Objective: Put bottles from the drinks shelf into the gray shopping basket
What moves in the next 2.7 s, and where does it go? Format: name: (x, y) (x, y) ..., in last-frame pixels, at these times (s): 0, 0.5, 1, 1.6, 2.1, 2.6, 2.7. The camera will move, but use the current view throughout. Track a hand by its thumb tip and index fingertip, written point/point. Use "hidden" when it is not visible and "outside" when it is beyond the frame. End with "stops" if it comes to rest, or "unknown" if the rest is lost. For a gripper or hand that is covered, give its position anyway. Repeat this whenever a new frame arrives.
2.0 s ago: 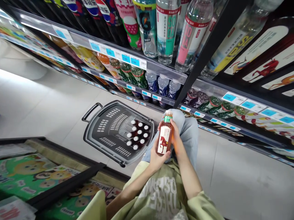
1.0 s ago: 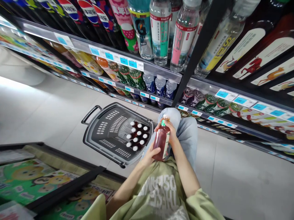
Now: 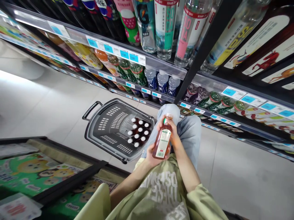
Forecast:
amber tea bottle with red horse label: (163, 140) (156, 136) (155, 146) (125, 131) (118, 137) (125, 140) (125, 140)
left hand: (155, 143)/(168, 141) (159, 143)/(153, 132) (148, 122)/(147, 122) (113, 123)/(112, 126) (118, 134)/(116, 134) (127, 140)/(127, 138) (126, 139)/(127, 138)
right hand: (166, 119)/(163, 119) (151, 128)/(151, 123) (142, 144)/(142, 135) (154, 127)/(154, 127) (152, 125)/(152, 125) (150, 123)/(150, 124) (149, 123)/(150, 124)

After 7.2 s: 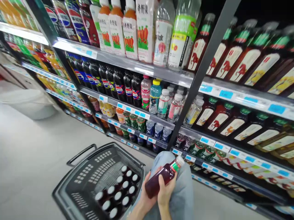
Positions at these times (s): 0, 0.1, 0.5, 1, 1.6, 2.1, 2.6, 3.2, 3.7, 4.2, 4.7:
dark tea bottle with yellow picture label: (163, 178) (161, 175) (159, 171) (161, 171) (156, 168) (157, 167) (156, 167) (158, 178) (164, 180) (161, 180) (155, 184)
left hand: (151, 171)/(161, 169) (149, 170)/(159, 167) (148, 167)/(158, 164) (147, 169)/(155, 163) (145, 169)/(150, 163) (145, 169)/(151, 161) (145, 168)/(151, 161) (148, 185)/(148, 173) (165, 204)/(164, 202) (162, 206)/(159, 205) (144, 186)/(144, 185)
right hand: (161, 175)/(172, 165) (159, 173)/(167, 163) (170, 165)/(162, 161) (168, 162)/(168, 160) (163, 157)/(163, 156) (166, 156)/(163, 156) (166, 156)/(163, 157) (165, 164)/(162, 162) (167, 163)/(162, 165) (167, 162)/(163, 163) (166, 166)/(164, 164)

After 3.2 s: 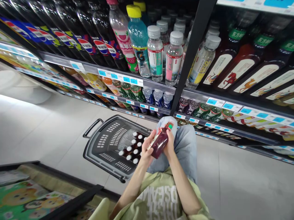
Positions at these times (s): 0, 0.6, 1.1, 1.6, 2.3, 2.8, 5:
dark tea bottle with yellow picture label: (161, 141) (167, 142) (165, 142) (159, 146) (141, 164) (125, 144) hidden
left hand: (152, 148)/(151, 139) (170, 159)/(168, 158) (167, 160)/(165, 160) (149, 148)/(149, 147) (145, 143)/(143, 142) (125, 141)/(119, 142) (150, 148)/(156, 140)
right hand: (166, 129)/(164, 128) (168, 128)/(164, 130) (169, 128)/(164, 128) (167, 131)/(165, 129) (134, 153)/(135, 144) (139, 160)/(136, 161) (137, 150)/(139, 147)

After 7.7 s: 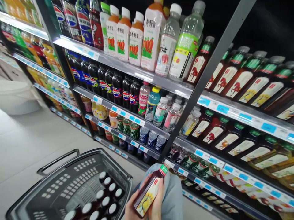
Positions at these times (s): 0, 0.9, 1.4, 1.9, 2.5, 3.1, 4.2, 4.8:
dark tea bottle with yellow picture label: (150, 193) (154, 184) (155, 183) (154, 185) (148, 201) (148, 200) stops
left hand: (141, 191)/(145, 183) (142, 187)/(149, 177) (141, 192)/(149, 178) (155, 210)/(152, 180) unknown

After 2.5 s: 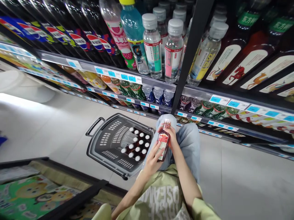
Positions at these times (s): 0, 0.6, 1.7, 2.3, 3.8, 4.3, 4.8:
dark tea bottle with yellow picture label: (163, 143) (163, 142) (164, 141) (165, 142) (159, 140) (154, 154) (133, 160)
right hand: (164, 128)/(162, 125) (165, 128)/(163, 124) (166, 127)/(164, 124) (167, 127)/(165, 124) (166, 126)/(170, 125) (151, 138)/(157, 134) (140, 149)/(140, 148)

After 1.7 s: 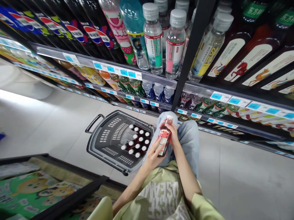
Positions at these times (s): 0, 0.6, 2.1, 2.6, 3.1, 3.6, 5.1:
dark tea bottle with yellow picture label: (164, 138) (165, 139) (159, 137) (154, 150) (133, 156) (120, 139) (130, 136)
left hand: (164, 150)/(165, 144) (165, 150)/(166, 144) (148, 144)/(154, 137) (142, 138)/(146, 136) (121, 139)/(120, 143) (119, 135)/(116, 136) (133, 131)/(133, 132)
right hand: (166, 124)/(164, 121) (167, 124)/(165, 121) (166, 123)/(170, 122) (151, 135)/(157, 130) (140, 145)/(140, 145) (140, 144)/(139, 145) (138, 133)/(138, 136)

